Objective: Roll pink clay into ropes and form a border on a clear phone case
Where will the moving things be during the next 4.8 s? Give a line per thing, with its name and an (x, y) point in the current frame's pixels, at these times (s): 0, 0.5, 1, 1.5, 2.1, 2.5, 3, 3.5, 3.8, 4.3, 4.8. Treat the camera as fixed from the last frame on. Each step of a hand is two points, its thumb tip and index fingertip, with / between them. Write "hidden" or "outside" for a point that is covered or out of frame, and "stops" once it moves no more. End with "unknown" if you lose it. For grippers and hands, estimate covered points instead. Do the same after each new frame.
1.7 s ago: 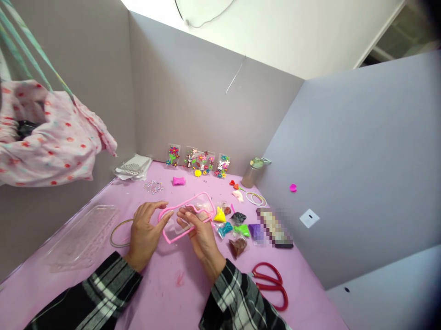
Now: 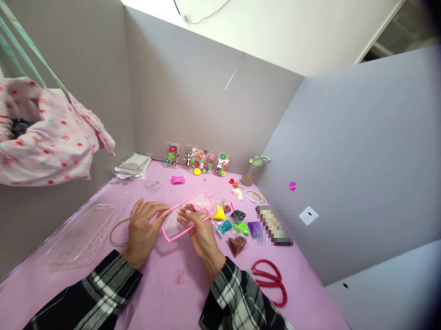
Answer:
clear phone case with pink clay border: (187, 215) (185, 218) (183, 219) (186, 217) (192, 213) (192, 213) (195, 210) (195, 211) (195, 211) (194, 211) (191, 213)
right hand: (185, 211)/(188, 207) (182, 212)/(184, 208) (181, 213)/(182, 209) (183, 211)/(185, 208) (189, 209)/(192, 205) (190, 208)/(193, 206) (194, 206)/(197, 203) (193, 206)/(196, 203) (193, 206)/(195, 203) stops

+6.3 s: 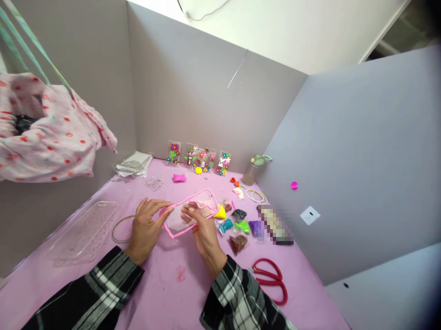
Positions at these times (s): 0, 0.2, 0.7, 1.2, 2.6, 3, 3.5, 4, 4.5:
right hand: (189, 208)/(191, 204) (189, 208)/(191, 204) (187, 208)/(189, 206) (184, 211)/(185, 206) (184, 211)/(186, 206) (189, 208)/(191, 205) (192, 207)/(195, 203) (191, 207)/(194, 204) (199, 205)/(202, 200)

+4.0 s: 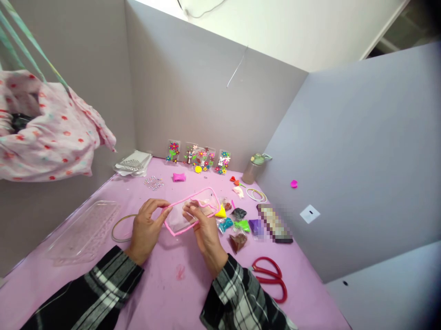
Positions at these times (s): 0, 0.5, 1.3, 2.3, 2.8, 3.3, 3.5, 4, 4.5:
clear phone case with pink clay border: (192, 212) (197, 207) (197, 207) (181, 216) stops
left hand: (172, 207)/(170, 207) (169, 201)/(174, 205) (179, 212)/(177, 212) (174, 240)/(169, 234) (176, 240)/(178, 238) (178, 236)/(177, 237) (174, 233)/(173, 238) (173, 233)/(173, 236) (170, 235)/(172, 237)
right hand: (191, 206)/(193, 203) (199, 204)/(201, 199) (197, 203)/(199, 198) (186, 209)/(189, 214) (192, 234)/(190, 233) (185, 237)/(186, 237) (185, 236)/(185, 237) (196, 219)/(197, 223) (194, 212)/(196, 216)

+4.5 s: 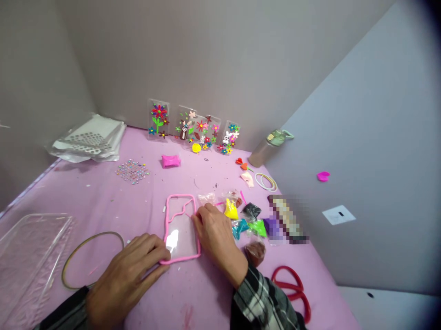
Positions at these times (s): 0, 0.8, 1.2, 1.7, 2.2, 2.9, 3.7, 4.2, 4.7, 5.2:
left hand: (166, 263)/(168, 265) (168, 262)/(170, 264) (166, 262)/(169, 263) (166, 261)/(167, 264) (161, 261)/(164, 263) (161, 263)/(165, 260) (157, 261)/(165, 257) (157, 261)/(163, 260) (158, 266)/(154, 265) (158, 260)/(156, 243)
right hand: (196, 216)/(199, 220) (198, 219)/(199, 224) (196, 217)/(198, 221) (172, 264)/(178, 264) (170, 263)/(174, 264) (164, 264)/(169, 265) stops

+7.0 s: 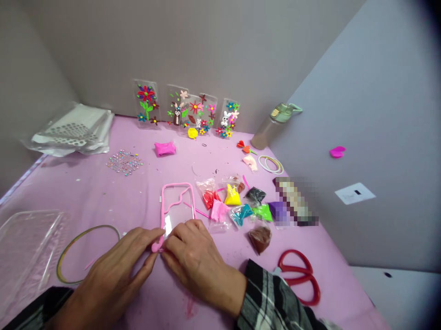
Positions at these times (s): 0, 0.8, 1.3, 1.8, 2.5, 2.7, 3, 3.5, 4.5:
small scrap of pink clay: (157, 246) (155, 252) (156, 255) (156, 253) (157, 253) (156, 254) (155, 262) (148, 263) (139, 252)
left hand: (155, 256)/(165, 236) (156, 255)/(162, 240) (156, 257)/(157, 249) (156, 256)/(158, 252) (156, 252)/(159, 254) (155, 252)/(157, 257) (154, 258)/(154, 266) (157, 260)/(152, 263) (136, 254)/(138, 260)

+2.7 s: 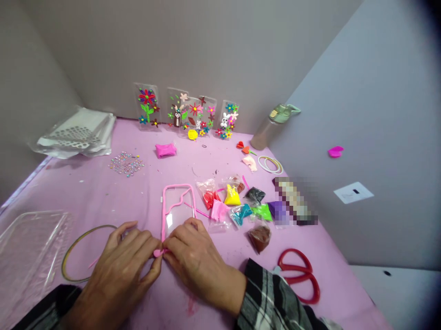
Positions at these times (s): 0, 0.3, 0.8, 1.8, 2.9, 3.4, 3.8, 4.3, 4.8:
clear phone case with pink clay border: (178, 219) (178, 219) (178, 219) (179, 220) (179, 220) (179, 219) (180, 220) (170, 213) (166, 212)
small scrap of pink clay: (158, 253) (157, 261) (150, 261) (141, 250) (164, 301) (164, 301) (164, 301) (164, 301) hidden
left hand: (157, 252)/(158, 256) (156, 257)/(155, 265) (159, 259)/(154, 262) (138, 252)/(140, 259) (156, 261)/(165, 265) (159, 249)/(170, 247) (153, 248)/(159, 227) (154, 240)/(150, 211) (150, 226)/(141, 208)
right hand: (164, 250)/(167, 255) (166, 249)/(166, 255) (166, 250)/(166, 254) (163, 251)/(167, 254) (171, 244)/(171, 252) (175, 243)/(176, 248) (212, 232)/(198, 230) (198, 227)/(190, 213) (186, 231)/(184, 209)

